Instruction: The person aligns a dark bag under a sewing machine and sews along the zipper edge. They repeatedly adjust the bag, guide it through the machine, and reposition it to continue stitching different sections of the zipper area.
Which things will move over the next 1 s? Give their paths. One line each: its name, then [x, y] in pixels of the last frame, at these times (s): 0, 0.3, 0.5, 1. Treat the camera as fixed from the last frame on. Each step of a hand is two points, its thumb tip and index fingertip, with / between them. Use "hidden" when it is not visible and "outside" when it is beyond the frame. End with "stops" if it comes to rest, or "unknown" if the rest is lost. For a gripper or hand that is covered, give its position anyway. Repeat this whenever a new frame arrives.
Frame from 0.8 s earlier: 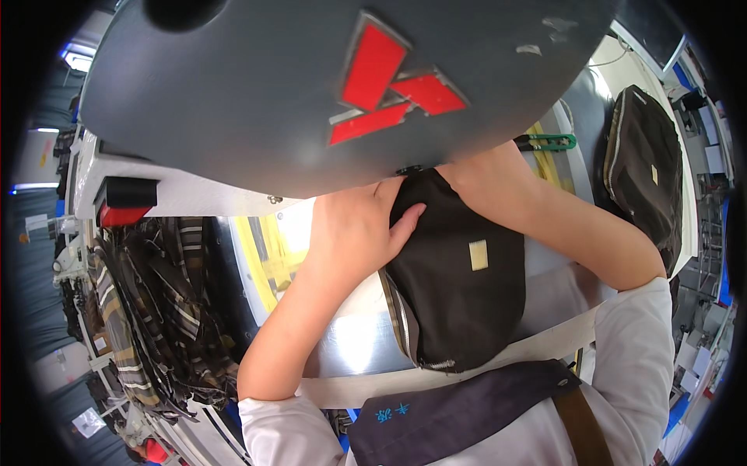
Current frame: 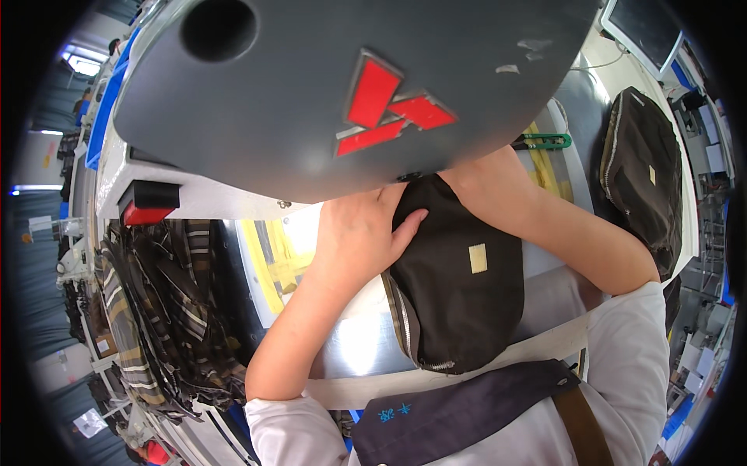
left hand: [413, 214]/[404, 178] [418, 230]/[418, 191] stops

